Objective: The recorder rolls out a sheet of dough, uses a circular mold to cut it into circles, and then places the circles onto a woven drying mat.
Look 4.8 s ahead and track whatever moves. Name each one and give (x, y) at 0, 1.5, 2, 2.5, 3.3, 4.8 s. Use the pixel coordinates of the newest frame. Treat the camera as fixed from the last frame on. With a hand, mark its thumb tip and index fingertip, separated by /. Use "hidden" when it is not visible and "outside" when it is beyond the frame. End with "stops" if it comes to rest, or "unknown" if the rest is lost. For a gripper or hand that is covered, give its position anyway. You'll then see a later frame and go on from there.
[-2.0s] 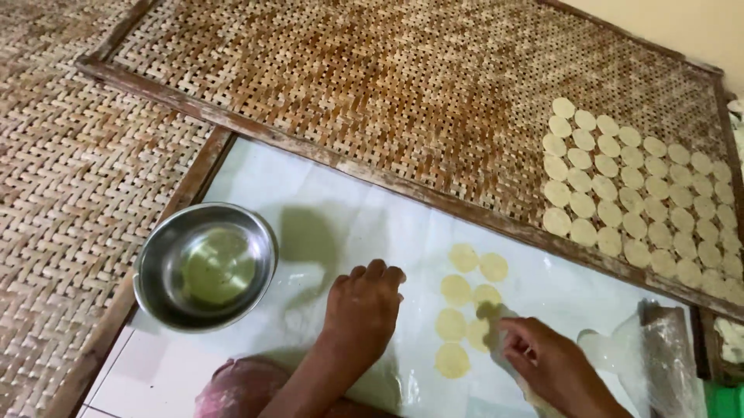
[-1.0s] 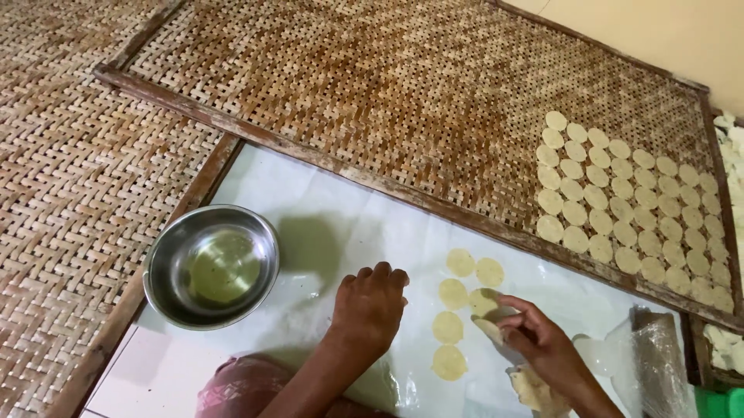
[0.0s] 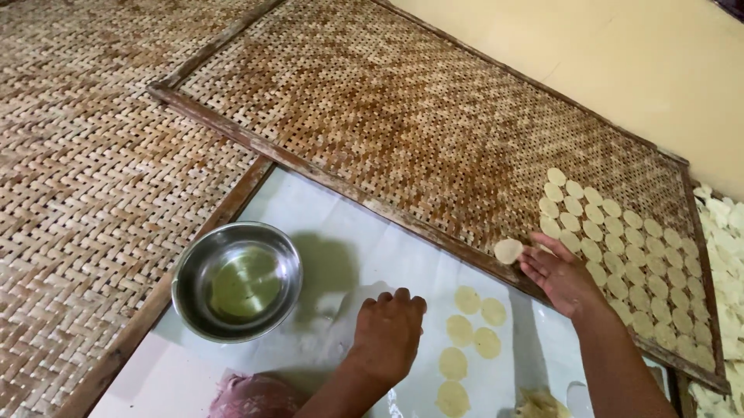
round dough disc: (508, 251) (528, 263) stops
round dough disc: (487, 343) (487, 343) (487, 343) (483, 335) (477, 333) (529, 241)
left hand: (412, 329)/(410, 315) (401, 334)/(408, 322) (404, 330)/(407, 320) (403, 331)/(406, 321) (406, 331)/(408, 318) (396, 342)/(405, 325)
right hand: (536, 251)/(532, 236) (559, 271)/(551, 243) (485, 354)/(483, 319) (489, 347)/(491, 301) (476, 359)/(473, 314) (556, 241)/(557, 226)

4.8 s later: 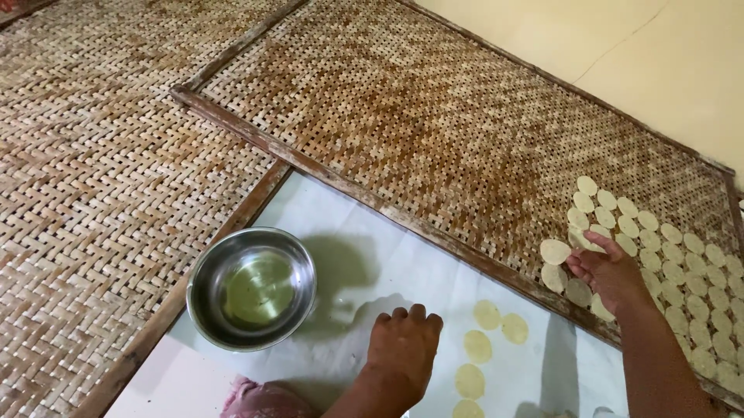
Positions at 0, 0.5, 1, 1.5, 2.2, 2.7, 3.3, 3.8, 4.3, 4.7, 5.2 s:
round dough disc: (555, 251) (553, 250) (548, 237) (559, 248) (568, 251) (558, 274) stops
right hand: (584, 253)/(586, 236) (573, 250)/(583, 230) (572, 236)/(578, 213) (578, 254)/(585, 231) (588, 261)/(581, 233) (586, 283)/(586, 254) (579, 270)/(578, 236) (554, 276)/(562, 254) (555, 279)/(559, 251) (565, 277)/(566, 251) (564, 277)/(565, 254)

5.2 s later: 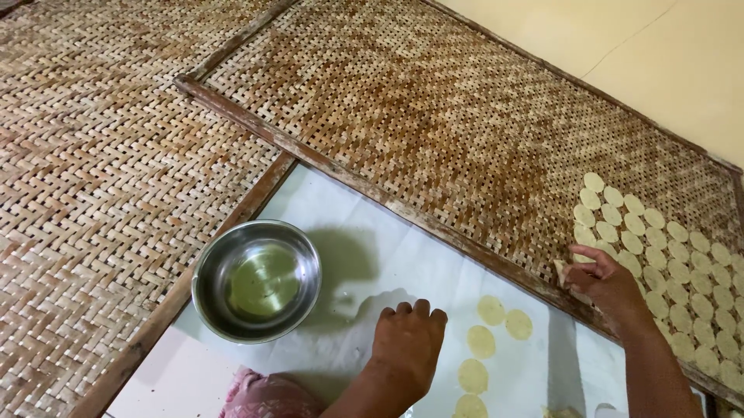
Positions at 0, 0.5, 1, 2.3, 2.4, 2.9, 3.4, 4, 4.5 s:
round dough disc: (561, 272) (560, 335) (532, 365) (536, 372) stops
round dough disc: (518, 324) (518, 324) (518, 324) (523, 322) (530, 322) (546, 256) (556, 273) stops
right hand: (568, 274)/(570, 251) (576, 324)/(570, 312) (538, 377)/(534, 364) (531, 327)/(530, 301) (540, 331)/(537, 304) (574, 258)/(564, 242) (584, 283)/(576, 263) (587, 294)/(583, 267) (597, 294)/(588, 268)

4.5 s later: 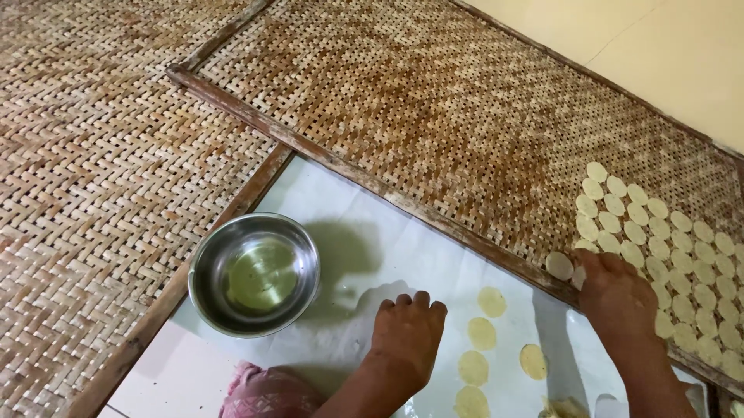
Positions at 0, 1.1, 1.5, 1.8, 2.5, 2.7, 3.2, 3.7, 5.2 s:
round dough disc: (492, 302) (492, 302) (492, 302) (486, 302) (513, 258) (545, 233) (554, 232) (561, 239) (560, 235)
right hand: (594, 280)/(585, 254) (511, 302)/(505, 281) (505, 319)/(500, 300) (501, 319)/(488, 290) (539, 258)/(530, 237) (565, 235)/(558, 215) (584, 241)/(580, 226) (590, 254)/(582, 234) (490, 328)/(487, 302)

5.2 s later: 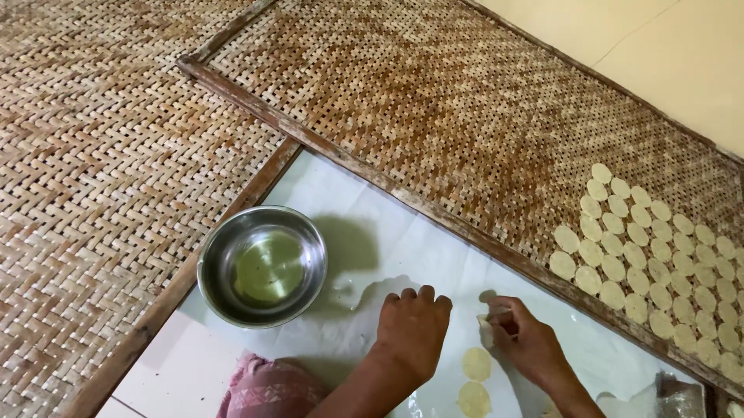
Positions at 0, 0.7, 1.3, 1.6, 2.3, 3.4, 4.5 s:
round dough disc: (485, 331) (572, 256) (564, 214) (571, 216) stops
round dough disc: (477, 363) (477, 363) (477, 363) (477, 363) (477, 363) (480, 367) (560, 175)
right hand: (494, 331)/(492, 305) (599, 252)/(590, 234) (593, 215)/(590, 204) (599, 221)/(597, 207) (595, 235)/(588, 204) (491, 377)/(483, 334) (591, 172)/(591, 159)

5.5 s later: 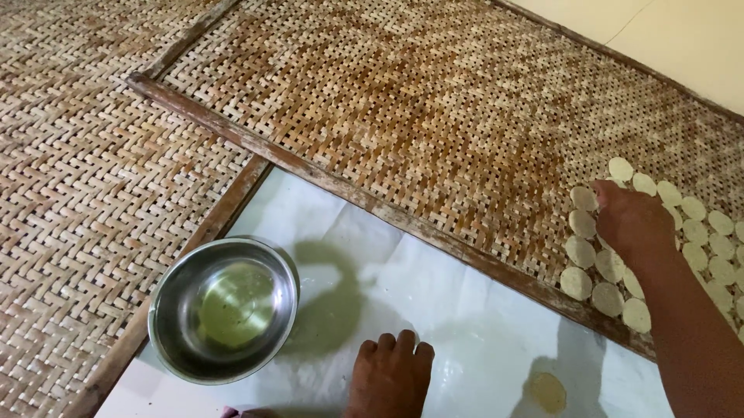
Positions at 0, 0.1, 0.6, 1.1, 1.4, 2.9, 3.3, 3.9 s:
round dough disc: outside outside outside outside outside (585, 165) (592, 169) (593, 185)
left hand: (413, 363)/(412, 362) (412, 363)/(414, 360) (403, 381)/(418, 362) (409, 385)/(422, 362) (410, 380)/(422, 359) unknown
right hand: (603, 206)/(600, 191) (603, 215)/(595, 192) (532, 378)/(520, 349) outside/(474, 415) outside/(490, 401) (606, 169)/(611, 156) (611, 175)/(616, 164) (647, 209)/(634, 191)

